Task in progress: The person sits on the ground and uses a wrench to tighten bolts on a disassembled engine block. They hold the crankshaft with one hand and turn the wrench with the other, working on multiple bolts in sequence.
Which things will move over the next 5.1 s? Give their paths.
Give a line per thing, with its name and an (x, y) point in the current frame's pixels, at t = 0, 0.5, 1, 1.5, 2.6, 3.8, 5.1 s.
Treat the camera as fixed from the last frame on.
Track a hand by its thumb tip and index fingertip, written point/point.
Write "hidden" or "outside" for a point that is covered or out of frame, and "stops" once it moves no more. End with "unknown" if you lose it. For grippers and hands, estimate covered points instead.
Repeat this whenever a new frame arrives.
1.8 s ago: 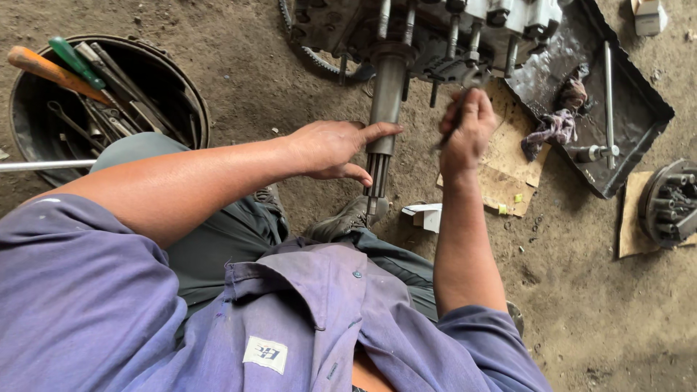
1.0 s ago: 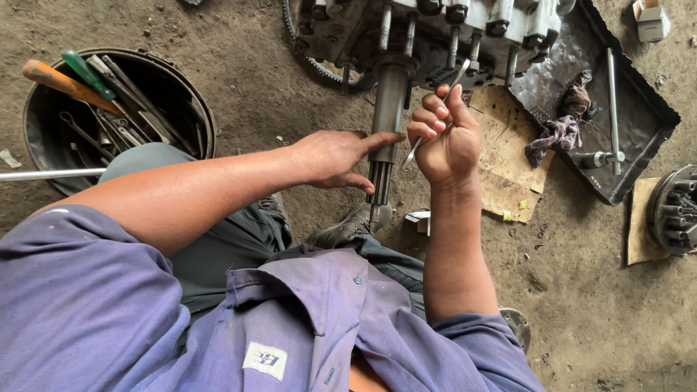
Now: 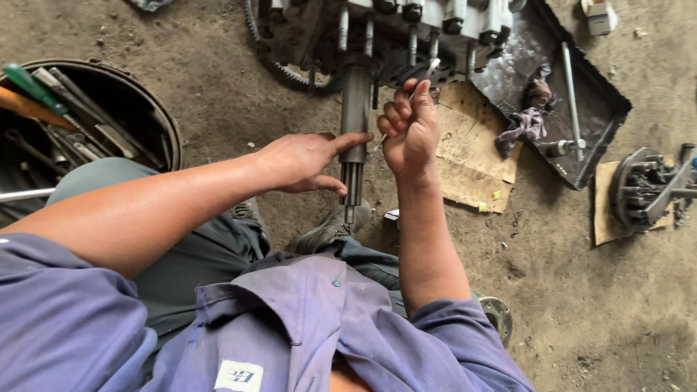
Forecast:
silver open-ended wrench: (409, 100) (429, 100) (406, 109) (414, 108) (403, 116) (411, 108) (392, 104)
left hand: (343, 196)/(367, 132) (345, 196)/(368, 132) (343, 193)/(367, 131) (337, 192)/(366, 133) (376, 168)/(390, 136) (341, 184)/(362, 146) (335, 181)/(355, 142)
right hand: (431, 84)/(410, 86) (416, 92)/(410, 104) (432, 84)/(409, 95) (438, 76)/(425, 87) (410, 107)/(388, 103) (422, 98)/(398, 96) (405, 95)/(379, 95)

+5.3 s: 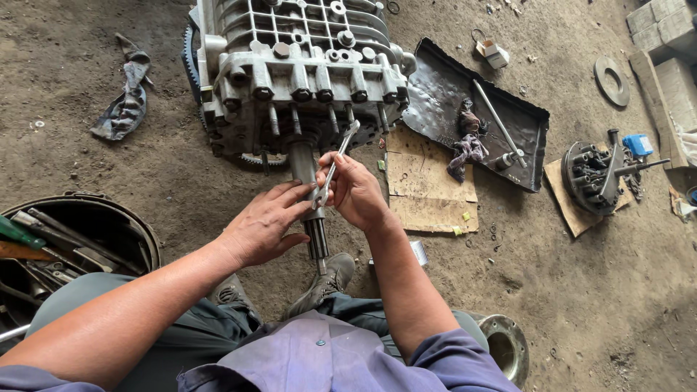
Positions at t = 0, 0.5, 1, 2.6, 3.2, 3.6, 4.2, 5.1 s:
silver open-ended wrench: (335, 163) (335, 165) (335, 166) (327, 179) (338, 157) (338, 162) (360, 160) (409, 133)
left hand: (305, 241)/(315, 202) (304, 241)/(315, 201) (304, 242)/(315, 202) (531, 132)/(526, 84) (321, 185)/(322, 161) (315, 200)/(310, 178) (325, 203)/(322, 177) (393, 201)/(414, 168)
right hand: (343, 155)/(324, 162) (343, 156)/(328, 167) (342, 157)/(328, 168) (338, 159)/(324, 168) (339, 160)/(326, 160) (335, 167)/(330, 170) (356, 171)/(359, 173) (420, 140)/(429, 139)

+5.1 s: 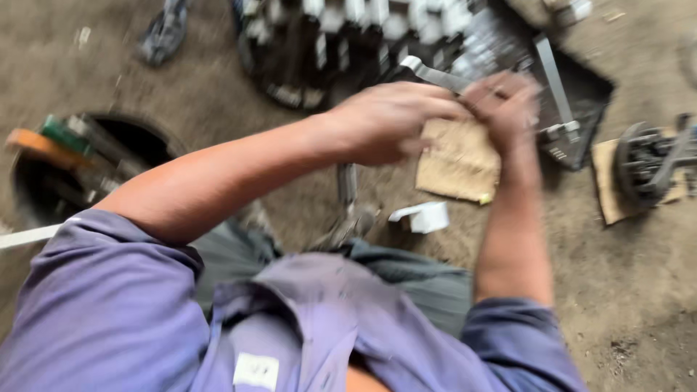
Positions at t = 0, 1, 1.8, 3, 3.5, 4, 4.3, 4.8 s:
silver open-ended wrench: (457, 85) (464, 94) (463, 82) (446, 85) (460, 73) (437, 69) (355, 107) (488, 85)
left hand: (432, 154)/(461, 121) (347, 147)/(346, 124) (350, 166)/(353, 137) (331, 128)/(328, 109) (343, 161)/(341, 119) (342, 161)/(341, 117) (323, 135)/(320, 116) (361, 177)/(362, 153)
right hand: (468, 94)/(478, 95) (496, 102)/(476, 100) (498, 76)/(471, 80) (452, 83)/(444, 88) (489, 65)/(473, 70) (440, 57)/(431, 62) (335, 131)/(337, 127) (508, 98)/(494, 95)

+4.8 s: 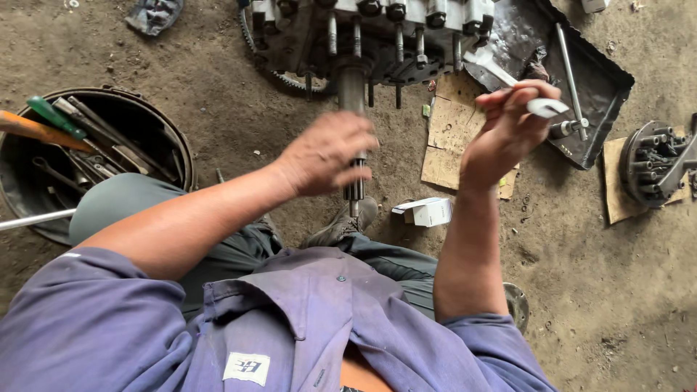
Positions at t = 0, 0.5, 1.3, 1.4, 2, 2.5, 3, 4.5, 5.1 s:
silver open-ended wrench: (513, 82) (489, 84) (479, 73) (484, 74) (432, 73) (500, 67) (484, 66) (380, 82) (486, 64)
left hand: (369, 172)/(370, 146) (367, 194)/(365, 169) stops
right hand: (534, 97)/(518, 92) (538, 90)/(510, 86) (517, 71)/(496, 71) (526, 73)/(502, 72) (421, 61)/(416, 67) (522, 62)/(499, 65) (524, 64)/(499, 65) (359, 96)/(366, 97) (531, 59)/(505, 61)

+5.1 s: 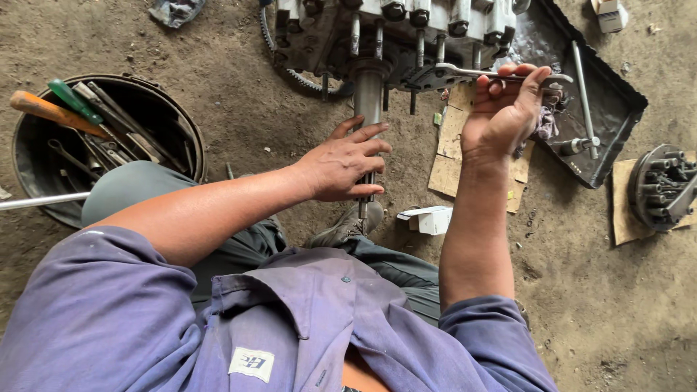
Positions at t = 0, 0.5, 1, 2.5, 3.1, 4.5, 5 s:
silver open-ended wrench: (503, 75) (402, 93) (504, 77) (401, 88) (505, 83) (502, 77) (502, 73)
right hand: (550, 73)/(523, 73) (375, 103)/(381, 106) (548, 76)/(524, 76) (387, 90)/(385, 96) (548, 80)/(523, 80) (548, 69)/(521, 69) (501, 66)/(486, 68)

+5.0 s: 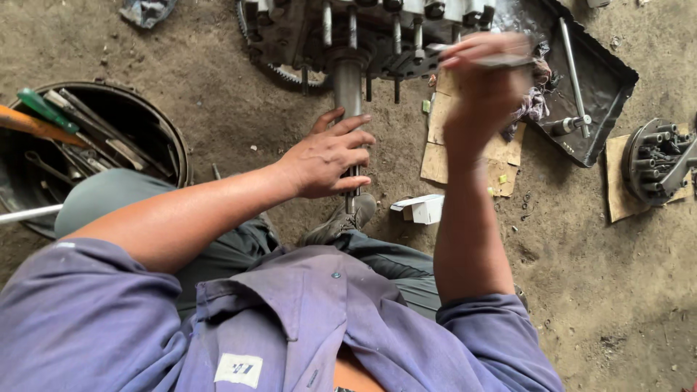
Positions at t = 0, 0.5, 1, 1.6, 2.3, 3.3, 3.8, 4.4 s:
silver open-ended wrench: (481, 56) (482, 62) (375, 77) (488, 58) (394, 74) (476, 72) (390, 71) (489, 81)
right hand: (480, 48)/(465, 51) (523, 58)/(497, 59) (356, 81)/(360, 87) (535, 52)/(510, 54) (361, 76)/(369, 81) (522, 75)/(499, 72) (364, 60)/(369, 70) (540, 81)/(511, 76)

